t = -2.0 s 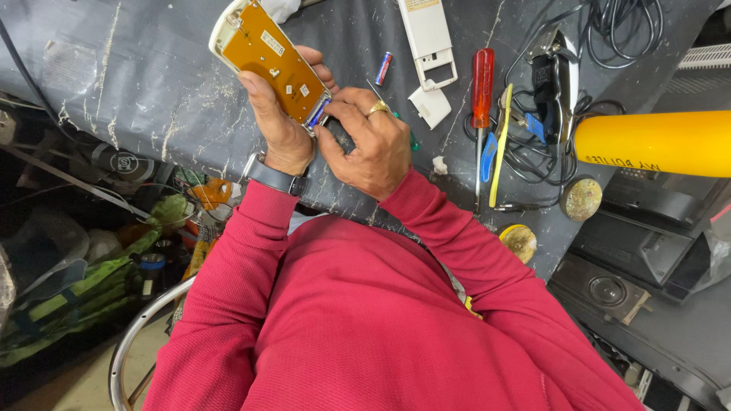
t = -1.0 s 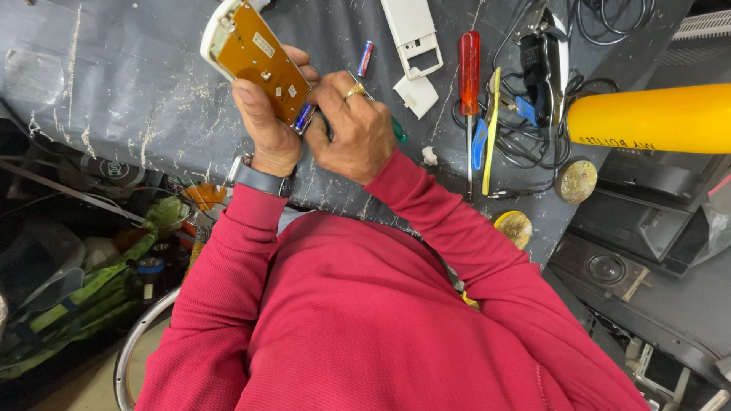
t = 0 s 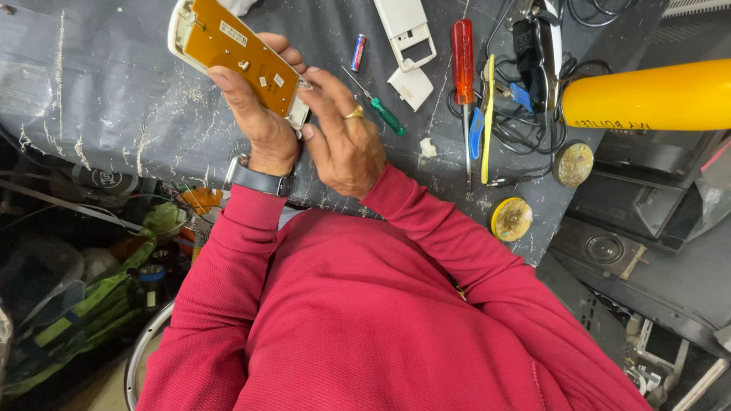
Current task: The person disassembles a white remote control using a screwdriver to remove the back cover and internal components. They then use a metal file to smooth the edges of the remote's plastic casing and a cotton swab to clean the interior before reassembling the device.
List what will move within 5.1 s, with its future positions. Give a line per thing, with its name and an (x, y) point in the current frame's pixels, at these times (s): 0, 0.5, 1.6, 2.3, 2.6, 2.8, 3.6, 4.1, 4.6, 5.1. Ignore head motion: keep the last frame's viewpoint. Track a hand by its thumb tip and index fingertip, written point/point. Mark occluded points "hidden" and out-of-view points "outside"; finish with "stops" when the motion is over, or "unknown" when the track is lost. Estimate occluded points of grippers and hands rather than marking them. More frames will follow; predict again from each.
white remote front casing: (240, 62) (240, 46) (271, 58) (269, 59) (267, 59) (266, 59) (269, 56) (263, 89) stops
orange circuit board: (242, 56) (238, 42) (270, 54) (268, 54) (267, 55) (267, 54) (272, 49) (261, 77) stops
small green screwdriver: (376, 104) (376, 104) (316, 118) (298, 115) (293, 116) (293, 114) (265, 110) (243, 106) (247, 109) (244, 124)
left hand: (211, 84)/(272, 49) (212, 56)/(270, 29) (286, 75)/(261, 25) (284, 74)/(262, 26) (284, 74)/(263, 23) (283, 74)/(263, 28) (286, 73)/(255, 41) (286, 104)/(203, 29) (259, 113)/(239, 72) (279, 130)/(279, 118)
right hand: (311, 126)/(308, 89) (306, 130)/(316, 99) (335, 139)/(335, 120) (319, 134)/(319, 113) (318, 132)/(317, 114) (317, 131)/(316, 115) (299, 120)/(285, 88) (271, 122)/(278, 99) (278, 123)/(288, 106) (273, 133)/(268, 102)

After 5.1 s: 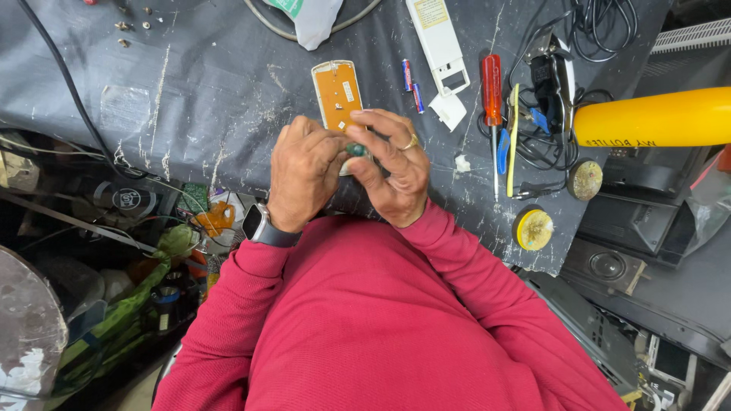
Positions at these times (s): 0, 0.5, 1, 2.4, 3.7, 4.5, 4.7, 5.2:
white remote front casing: (340, 114) (345, 113) (350, 113) (357, 103) stops
orange circuit board: (339, 104) (345, 105) (349, 105) (357, 93) (353, 72) (359, 68) stops
small green screwdriver: (355, 150) (363, 156) (406, 136) (400, 90) (396, 92) (405, 83) (400, 86) (399, 89)
left hand: (346, 153)/(351, 143) (345, 157)/(344, 146) (357, 149)/(351, 142) (365, 121)/(362, 89) (382, 113)/(379, 99) (385, 110)/(382, 100) (384, 110)/(382, 100) (374, 118)/(382, 99)
right hand: (354, 156)/(358, 130) (341, 158)/(350, 132) (384, 139)/(415, 98) (385, 104)/(424, 68) (394, 106)/(409, 80) (413, 82)/(416, 61) (401, 89)/(409, 67) (388, 105)/(408, 64)

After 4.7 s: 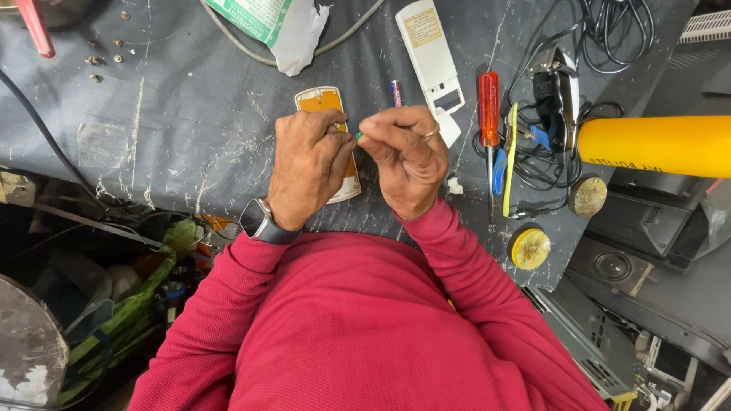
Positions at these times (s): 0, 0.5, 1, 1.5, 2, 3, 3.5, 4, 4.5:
orange circuit board: (323, 105) (324, 104) (330, 118) (332, 133) (332, 126) (331, 138) (324, 135) stops
small green screwdriver: (359, 135) (363, 131) (373, 123) (364, 141) (389, 127) (366, 107) (350, 107) (319, 119) (322, 110)
left hand: (354, 147)/(349, 138) (345, 153)/(350, 136) (351, 148)/(348, 136) (345, 155)/(345, 125) (351, 150)/(350, 139) (333, 156)/(303, 89) (328, 149)/(303, 95) stops
right hand: (361, 136)/(365, 117) (352, 148)/(371, 105) (357, 136)/(378, 120) (347, 141)/(367, 115) (370, 138)/(393, 107) (351, 122)/(396, 70) (342, 120)/(375, 76) (320, 127)/(328, 107) (332, 113)/(329, 91)

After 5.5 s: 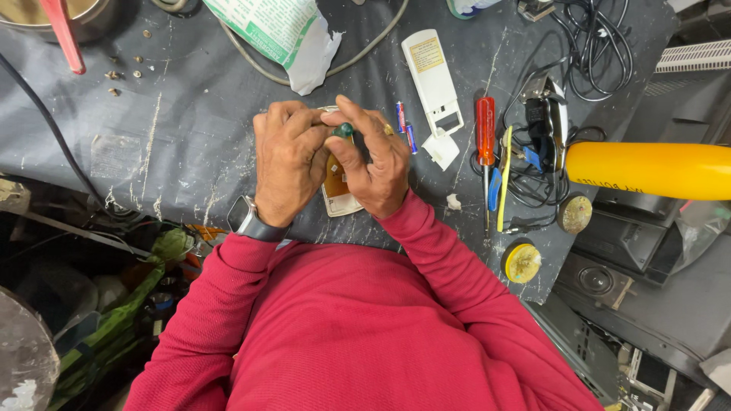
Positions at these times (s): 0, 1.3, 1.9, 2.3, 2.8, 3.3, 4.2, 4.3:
orange circuit board: (336, 168) (345, 154) (342, 152) (341, 149) (341, 147) (344, 147) (342, 168) (344, 169)
small green screwdriver: (344, 131) (410, 114) (380, 104) (368, 105) (365, 100) (362, 101) (364, 111) (363, 108)
left hand: (334, 144)/(336, 129) (342, 131)/(335, 108) (343, 133)/(333, 99) (341, 128)/(331, 94) (342, 128)/(332, 85) (343, 129)/(336, 85) (346, 120)/(343, 113) (344, 120)/(341, 113)
right hand: (330, 141)/(343, 106) (401, 122)/(459, 90) (370, 112)/(406, 76) (360, 106)/(381, 79) (366, 97)/(379, 72) (373, 95)/(370, 74) (342, 115)/(352, 93) (345, 113)/(356, 95)

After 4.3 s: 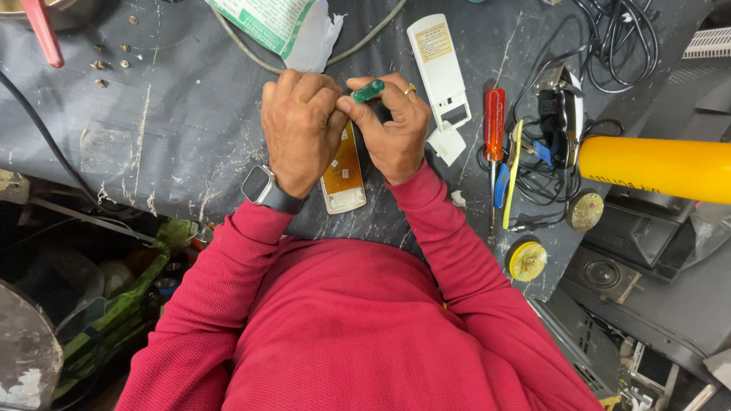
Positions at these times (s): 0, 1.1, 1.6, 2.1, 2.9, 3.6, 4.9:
white remote front casing: (340, 155) (344, 177) (341, 157) (337, 152) (333, 138) (336, 149) (337, 148)
orange circuit board: (343, 158) (348, 181) (340, 148) (336, 144) (346, 141) (389, 179) (379, 84)
small green screwdriver: (363, 94) (438, 127) (467, 152) (455, 144) stops
left hand: (343, 106)/(340, 98) (389, 107)/(382, 98) (320, 114)/(324, 98) (320, 101)/(316, 100) (321, 161)/(308, 111) (335, 178)/(323, 117) (333, 165)/(330, 155)
right hand: (343, 99)/(354, 80) (430, 157)/(447, 132) (417, 182)/(443, 161) (321, 192)/(358, 139) (328, 187)/(362, 140) (351, 210)/(388, 170) (365, 155)/(355, 140)

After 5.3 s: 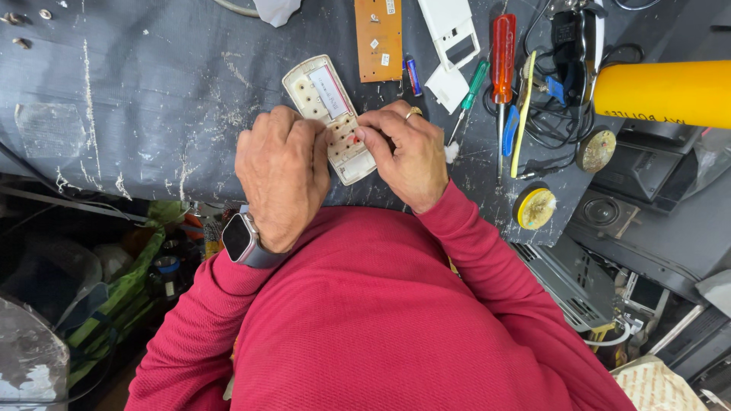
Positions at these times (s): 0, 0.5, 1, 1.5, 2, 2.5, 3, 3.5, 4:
white remote front casing: (331, 119) (334, 137) (335, 135) (337, 133) (342, 137) (344, 143) (345, 144) (343, 138) (349, 133)
large rubber keypad with red button: (344, 137) (349, 152) (354, 163) (395, 158) (412, 110) (415, 111) stops
small white rubber keypad: (306, 95) (306, 95) (306, 95) (306, 95) (306, 95) (318, 121) (300, 103) (279, 81) (298, 67)
small LCD display panel: (329, 92) (330, 109) (331, 100) (333, 97) (346, 107) (342, 115) (351, 128) (352, 124) hidden
left hand: (327, 136)/(319, 132) (337, 173)/(337, 156) (358, 190)/(334, 153) (358, 186)/(338, 140) (316, 140)/(303, 116) (331, 141)/(310, 105) (323, 130)/(314, 118) (276, 89)/(258, 66) (312, 122)/(317, 79)
right hand: (361, 129)/(360, 115) (362, 148)/(360, 131) (372, 162)/(374, 157) (410, 151)/(422, 149) (424, 115)/(434, 102) (353, 115)/(353, 98) (333, 178)/(360, 107) (337, 164)/(368, 95) (369, 149)/(338, 82)

